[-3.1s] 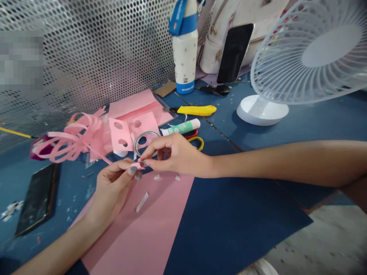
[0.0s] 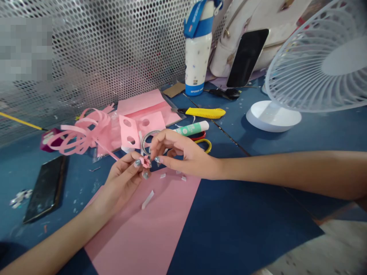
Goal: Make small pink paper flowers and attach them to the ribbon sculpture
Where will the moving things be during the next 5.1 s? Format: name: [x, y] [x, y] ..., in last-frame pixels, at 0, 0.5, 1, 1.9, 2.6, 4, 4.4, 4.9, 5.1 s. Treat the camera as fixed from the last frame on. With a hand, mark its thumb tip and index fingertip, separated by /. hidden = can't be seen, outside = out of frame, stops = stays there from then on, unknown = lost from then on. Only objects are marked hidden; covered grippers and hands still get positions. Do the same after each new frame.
small pink paper flower: [146, 162] [146, 162] [152, 172] [157, 175] [157, 175] [164, 180] [167, 187] [152, 182] [158, 186]
left hand: [143, 161]/[145, 161] [143, 161]/[144, 162] [147, 170]/[151, 173] [151, 173]/[155, 175] [150, 175]/[157, 177] [152, 176]/[161, 182] [156, 182]/[166, 189] [153, 172]/[155, 183] [157, 176]/[157, 186]
right hand: [159, 160]/[154, 151] [157, 152]/[155, 151] [158, 152]/[155, 150] [159, 161]/[155, 156] [158, 159]/[154, 156] [162, 171]/[147, 166] [156, 157]/[151, 155] [155, 159]/[154, 159] [156, 160]/[153, 160]

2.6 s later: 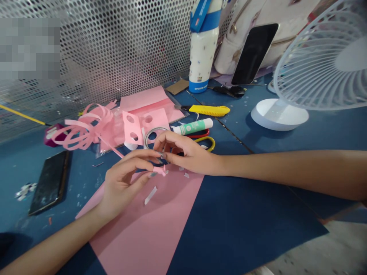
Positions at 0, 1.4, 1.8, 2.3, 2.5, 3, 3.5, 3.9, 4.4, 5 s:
small pink paper flower: [162, 170] [169, 176] [171, 183] [156, 177] [162, 182] [162, 176] stops
left hand: [153, 171]/[160, 173] [155, 172]/[164, 178] [159, 178]/[169, 185] [156, 168]/[158, 179] [160, 172]/[160, 182] [154, 168]/[159, 176] [147, 162]/[151, 164] [151, 163]/[157, 165] [152, 164]/[159, 168] [152, 165]/[157, 170]
right hand: [162, 155]/[157, 152] [166, 168]/[151, 161] [160, 153]/[155, 151] [158, 155]/[157, 155] [159, 156]/[157, 156] [160, 158]/[156, 157] [158, 159]/[156, 158] [158, 163]/[156, 162] [160, 165]/[156, 163] [161, 167]/[155, 162]

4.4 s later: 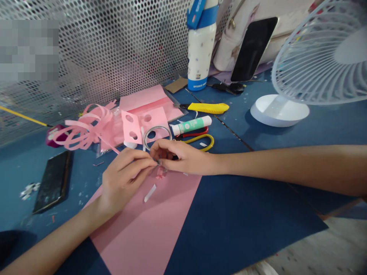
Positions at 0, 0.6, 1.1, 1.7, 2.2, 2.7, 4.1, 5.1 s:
left hand: [151, 163]/[158, 166] [150, 163]/[155, 168] [151, 166]/[156, 171] [154, 167]/[158, 168] [151, 165]/[154, 168] [147, 163]/[151, 170] [151, 175]/[156, 182] [143, 175]/[152, 182]
right hand: [159, 163]/[154, 161] [160, 165]/[154, 160] [161, 162]/[154, 158] [159, 167]/[152, 161] [156, 166]/[152, 160] [157, 163]/[154, 160] [157, 177]/[158, 174] [155, 179]/[157, 175]

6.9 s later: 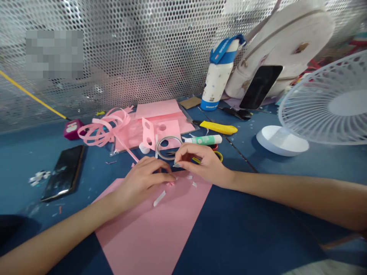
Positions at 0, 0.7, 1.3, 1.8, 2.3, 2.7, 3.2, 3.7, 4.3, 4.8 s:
small pink paper flower: [170, 183] [165, 168] [167, 167] [167, 167] [168, 168] stops
left hand: [169, 177]/[176, 181] [161, 169]/[162, 169] [162, 168]/[164, 167] [161, 168]/[164, 168] [164, 170]/[165, 171] [164, 171]/[165, 170] [165, 171]/[166, 169] [160, 173]/[167, 165] stops
right hand: [175, 163]/[178, 165] [176, 162]/[178, 163] [173, 165]/[175, 167] [174, 165]/[175, 167] [174, 165]/[175, 167] [174, 165]/[175, 165] [174, 164]/[177, 165] [173, 171]/[173, 165] [172, 170]/[174, 168] [172, 167]/[173, 168]

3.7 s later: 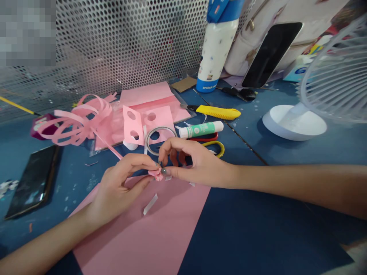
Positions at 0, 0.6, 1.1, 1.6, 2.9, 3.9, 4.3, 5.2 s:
small pink paper flower: [157, 174] [156, 175] [156, 173] [156, 177] [156, 181] [156, 181] [156, 182] [160, 189]
left hand: [149, 175]/[155, 166] [150, 175]/[153, 167] [150, 173]/[152, 164] [149, 176]/[153, 169] [148, 178]/[153, 178] [145, 178]/[153, 179] [145, 177]/[154, 181] [153, 183]/[160, 187]
right hand: [164, 172]/[163, 164] [163, 172]/[165, 169] [163, 167]/[163, 169] [166, 174]/[166, 170] [164, 173]/[161, 170] [162, 170]/[164, 172] [166, 177]/[166, 174] [167, 186]/[162, 174]

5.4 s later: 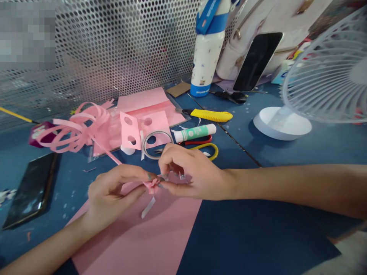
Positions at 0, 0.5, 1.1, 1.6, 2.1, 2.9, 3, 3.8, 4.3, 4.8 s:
small pink paper flower: [152, 186] [150, 184] [146, 171] [148, 172] [153, 171] stops
roll of thin white tape: [158, 145] [158, 145] [158, 145] [157, 145] [155, 142] [159, 136] [158, 136] [156, 137] [156, 135] [151, 141]
left hand: [146, 184]/[149, 179] [147, 182]/[145, 177] [144, 171]/[140, 165] [144, 169]/[148, 170] [138, 163]/[147, 160] [142, 171]/[158, 152] [143, 171]/[157, 154] [153, 152]/[157, 162] [164, 205]/[180, 226] [151, 162]/[158, 161]
right hand: [160, 183]/[164, 178] [161, 180]/[159, 179] [167, 161]/[161, 163] [167, 155]/[160, 153] [163, 154]/[156, 152] [166, 150]/[159, 152] [165, 151]/[157, 151] [165, 150]/[161, 155] [166, 145]/[159, 148] [161, 152]/[160, 151]

